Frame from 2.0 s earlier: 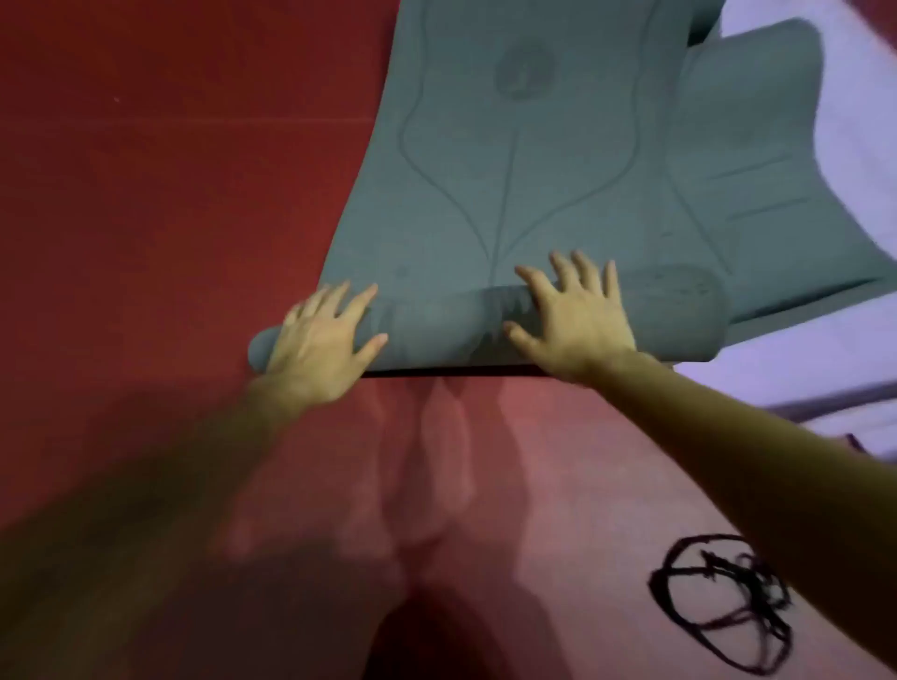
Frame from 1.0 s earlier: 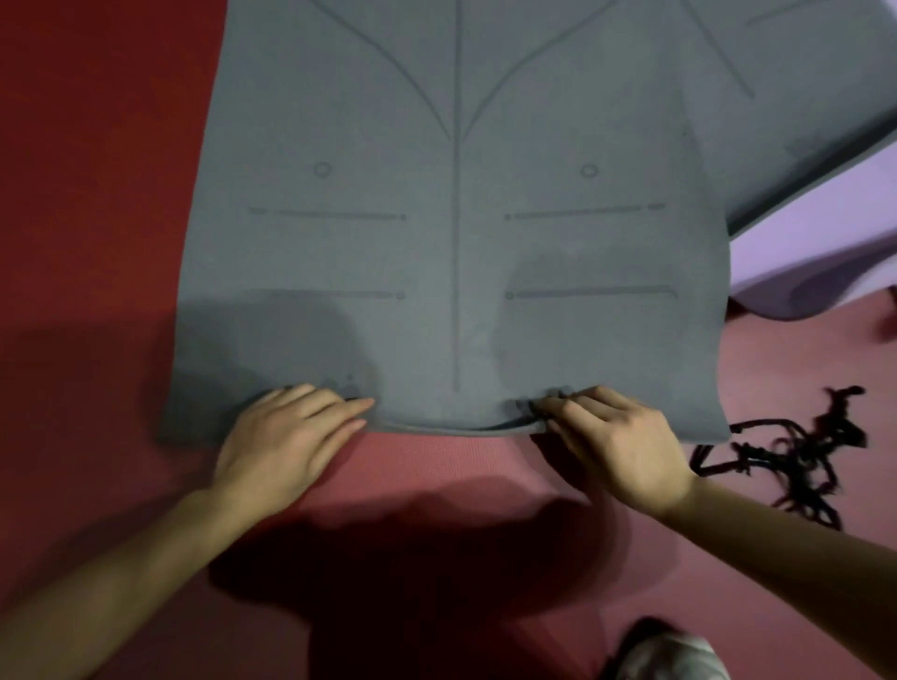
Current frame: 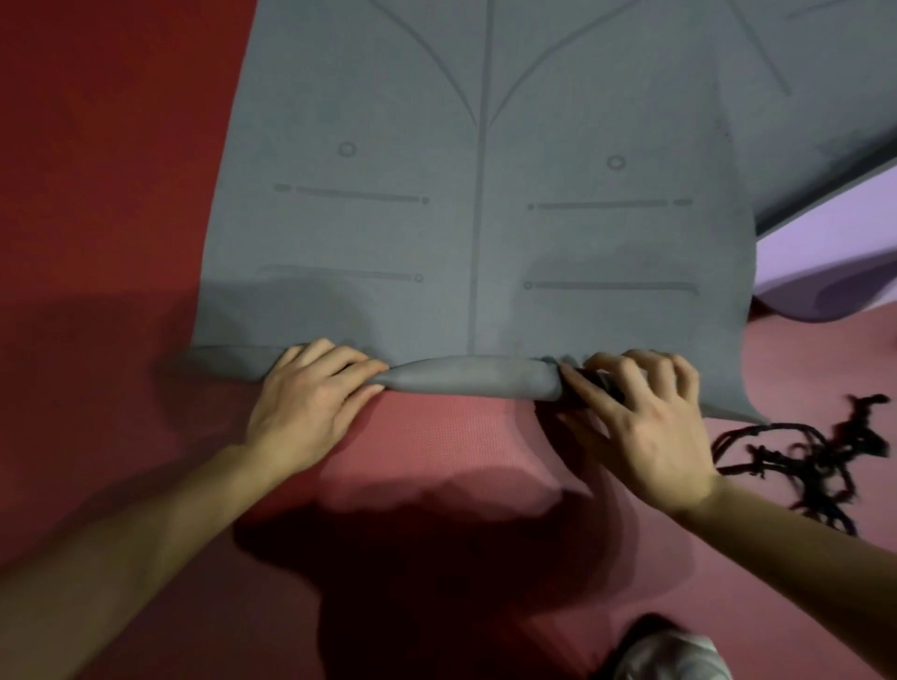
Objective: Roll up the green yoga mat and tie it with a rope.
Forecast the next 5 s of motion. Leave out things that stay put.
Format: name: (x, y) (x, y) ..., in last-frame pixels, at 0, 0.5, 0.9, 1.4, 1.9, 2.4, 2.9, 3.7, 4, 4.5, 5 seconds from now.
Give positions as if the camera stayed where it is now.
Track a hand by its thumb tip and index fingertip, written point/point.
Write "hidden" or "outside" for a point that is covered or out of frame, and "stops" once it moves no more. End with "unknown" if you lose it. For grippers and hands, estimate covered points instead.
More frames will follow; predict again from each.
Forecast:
grey-green yoga mat: (479, 203) (480, 218) (479, 218) (480, 215) (484, 210) (484, 220) (483, 221) (486, 233) (486, 226) (485, 217) (487, 202)
left hand: (378, 383)/(377, 363) (384, 396)/(381, 387) (388, 358)/(382, 347) (373, 384)/(370, 338) (378, 396)/(375, 361) (384, 373)/(377, 338) (375, 404)/(361, 345) (372, 425)/(355, 376) (373, 394)/(358, 348) (382, 368)/(371, 324) (387, 360)/(371, 311)
right hand: (571, 402)/(579, 360) (575, 407)/(573, 385) (571, 368)/(566, 349) (566, 401)/(570, 348) (584, 407)/(583, 369) (583, 384)/(583, 348) (572, 407)/(593, 354) (586, 423)/(595, 375) (593, 393)/(599, 344) (586, 365)/(588, 319) (575, 380)/(595, 323)

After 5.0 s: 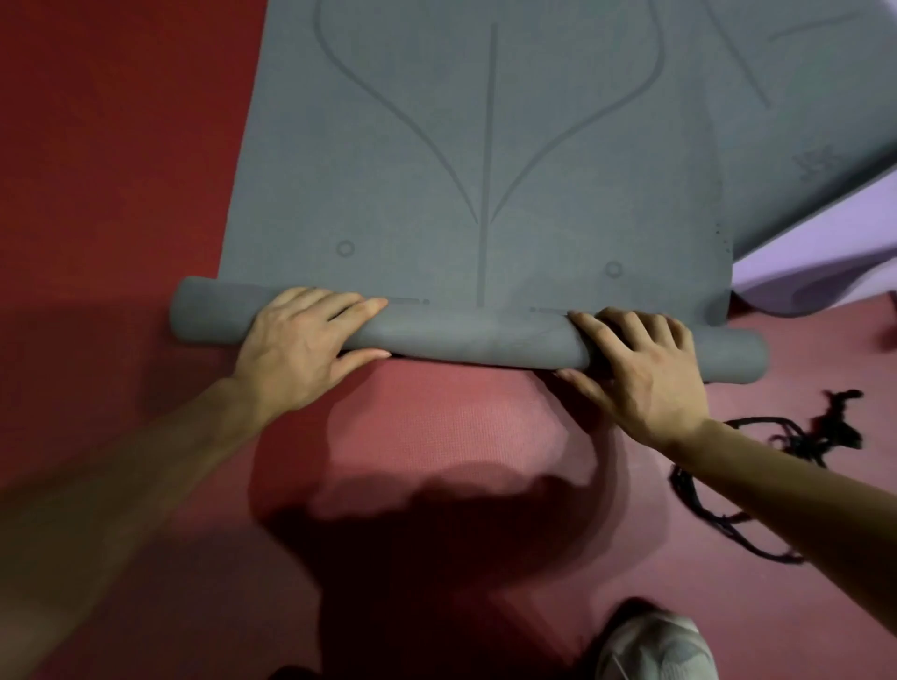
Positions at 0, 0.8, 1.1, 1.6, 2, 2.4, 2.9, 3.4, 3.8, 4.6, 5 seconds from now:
grey-green yoga mat: (484, 193) (483, 213) (482, 203) (483, 194) (485, 189) (482, 210) (482, 197) (485, 184) (486, 213) (484, 197) (487, 179)
left hand: (384, 344)/(369, 297) (384, 374)/(381, 318) (384, 347)/(385, 300) (394, 349)/(388, 274) (396, 360)/(380, 302) (396, 398)/(386, 336) (397, 355)/(388, 299) (397, 344)/(391, 273) (398, 396)/(389, 339) (412, 357)/(405, 291) (415, 345)/(406, 267)
right hand: (564, 367)/(584, 314) (574, 396)/(587, 344) (571, 357)/(576, 314) (561, 362)/(574, 302) (569, 374)/(575, 319) (567, 396)/(566, 339) (556, 385)/(566, 318) (555, 354)/(567, 295) (567, 409)/(575, 350) (556, 386)/(571, 318) (560, 340)/(578, 274)

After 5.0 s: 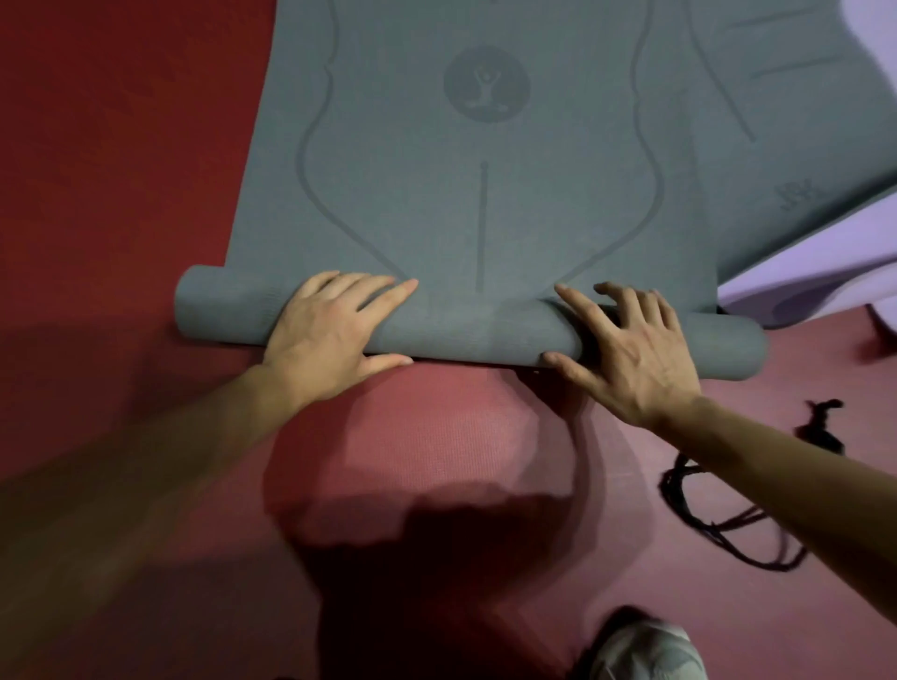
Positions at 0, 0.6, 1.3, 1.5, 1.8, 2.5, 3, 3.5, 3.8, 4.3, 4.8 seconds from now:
grey-green yoga mat: (481, 195) (484, 221) (484, 202) (485, 194) (484, 195) (477, 194) (480, 185) (475, 216) (475, 212) (473, 197) (475, 193)
left hand: (410, 354)/(402, 278) (407, 413)/(401, 338) (416, 378)/(412, 298) (413, 363)/(411, 275) (411, 369)/(404, 294) (416, 385)/(407, 300) (409, 363)/(415, 274) (404, 414)/(403, 340) (411, 410)/(402, 324) (421, 379)/(422, 294) (420, 390)/(411, 314)
right hand: (551, 349)/(568, 286) (556, 415)/(568, 351) (545, 373)/(563, 308) (554, 350)/(576, 285) (552, 381)/(571, 311) (539, 373)/(553, 301) (539, 369)/(564, 290) (545, 427)/(562, 350) (541, 385)/(556, 324) (527, 377)/(551, 300) (534, 411)/(550, 323)

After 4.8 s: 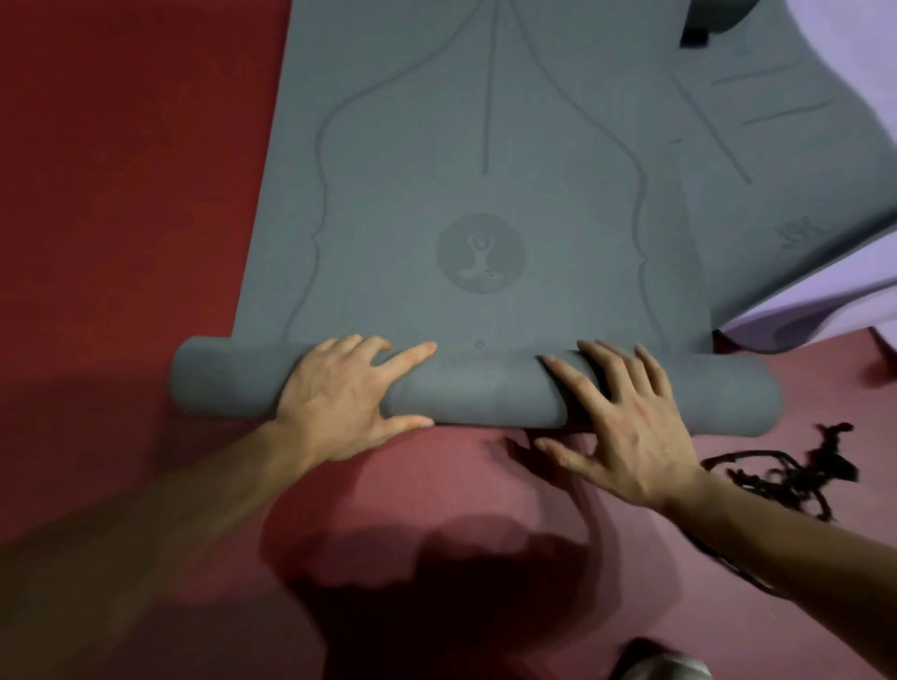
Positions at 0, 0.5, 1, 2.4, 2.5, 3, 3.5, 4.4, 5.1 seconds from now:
grey-green yoga mat: (479, 231) (480, 235) (480, 227) (481, 226) (480, 226) (481, 216) (467, 247) (468, 219) (451, 251)
left hand: (430, 415)/(421, 344) (430, 435)/(422, 353) (428, 399)/(427, 331) (434, 413)/(426, 326) (434, 410)/(427, 324) (420, 398)/(428, 305) (412, 454)/(416, 366) (427, 391)/(432, 298) (416, 459)/(417, 368)
right hand: (541, 435)/(553, 350) (533, 422)/(545, 353) (534, 413)/(548, 336) (541, 402)/(552, 337) (532, 430)/(542, 356) (536, 399)/(549, 322) (537, 454)/(547, 376) (531, 366)/(549, 296) (528, 437)/(537, 364)

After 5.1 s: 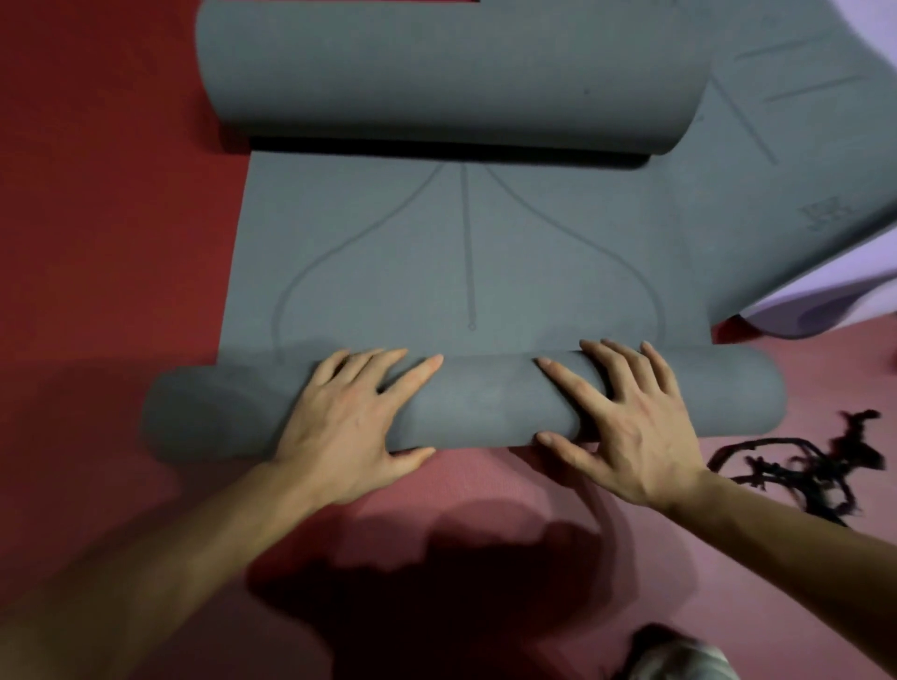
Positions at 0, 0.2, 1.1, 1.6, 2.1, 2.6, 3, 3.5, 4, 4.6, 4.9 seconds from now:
grey-green yoga mat: (462, 236) (462, 223) (462, 205) (458, 246) (454, 227) (456, 225) (452, 272) (450, 258) (433, 251) (440, 296) (429, 314)
left hand: (429, 446)/(428, 355) (448, 431)/(438, 340) (425, 388)/(424, 294) (443, 430)/(441, 325) (444, 384)/(436, 297) (425, 402)/(430, 300) (426, 440)/(434, 330) (452, 412)/(438, 312) (442, 403)/(430, 290) (439, 440)/(428, 323) (443, 433)/(432, 314)
right hand: (542, 425)/(551, 351) (538, 384)/(546, 320) (535, 378)/(547, 296) (538, 413)/(547, 331) (526, 386)/(531, 305) (525, 362)/(530, 288) (536, 430)/(547, 347) (535, 401)/(541, 316) (526, 377)/(537, 282) (516, 408)/(533, 313) (508, 403)/(517, 320)

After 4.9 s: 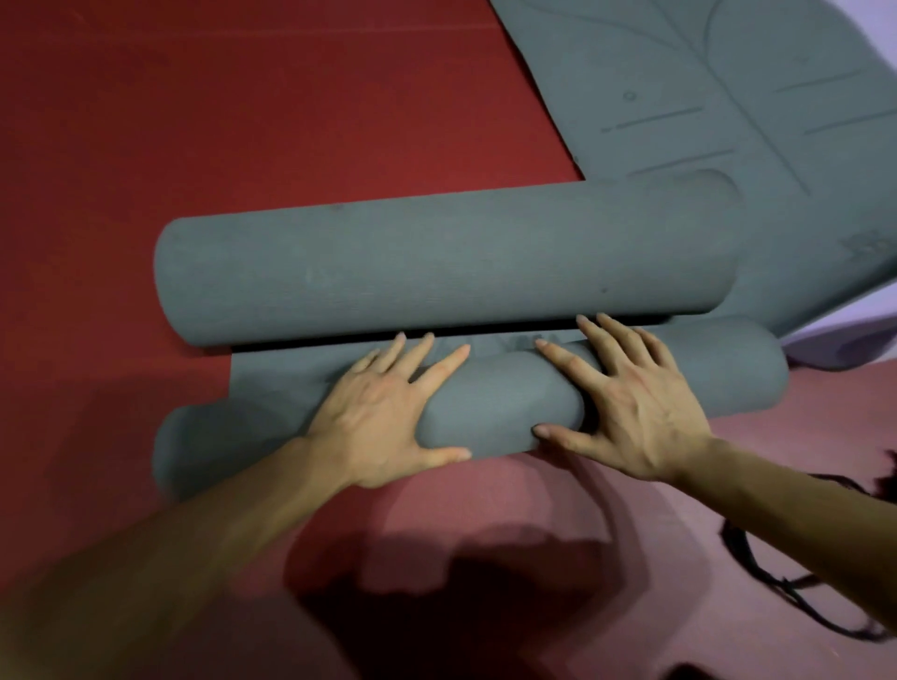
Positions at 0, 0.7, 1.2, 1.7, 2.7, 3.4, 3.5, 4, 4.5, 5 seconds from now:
grey-green yoga mat: (462, 334) (457, 301) (457, 323) (447, 323) (450, 300) (445, 285) (442, 283) (437, 295) (436, 338) (431, 329)
left hand: (473, 450)/(466, 334) (474, 433)/(442, 311) (443, 442)/(434, 337) (457, 391)/(438, 316) (460, 381)/(434, 279) (461, 366)/(430, 276) (461, 361)/(429, 277) (442, 400)/(429, 292) (437, 456)/(422, 349) (456, 407)/(430, 319)
right hand: (538, 423)/(547, 342) (513, 357)/(523, 284) (517, 411)/(527, 320) (511, 404)/(519, 322) (503, 373)/(514, 291) (506, 330)/(515, 270) (504, 326)/(515, 266) (506, 341)/(521, 278) (506, 410)/(521, 319) (493, 382)/(503, 310)

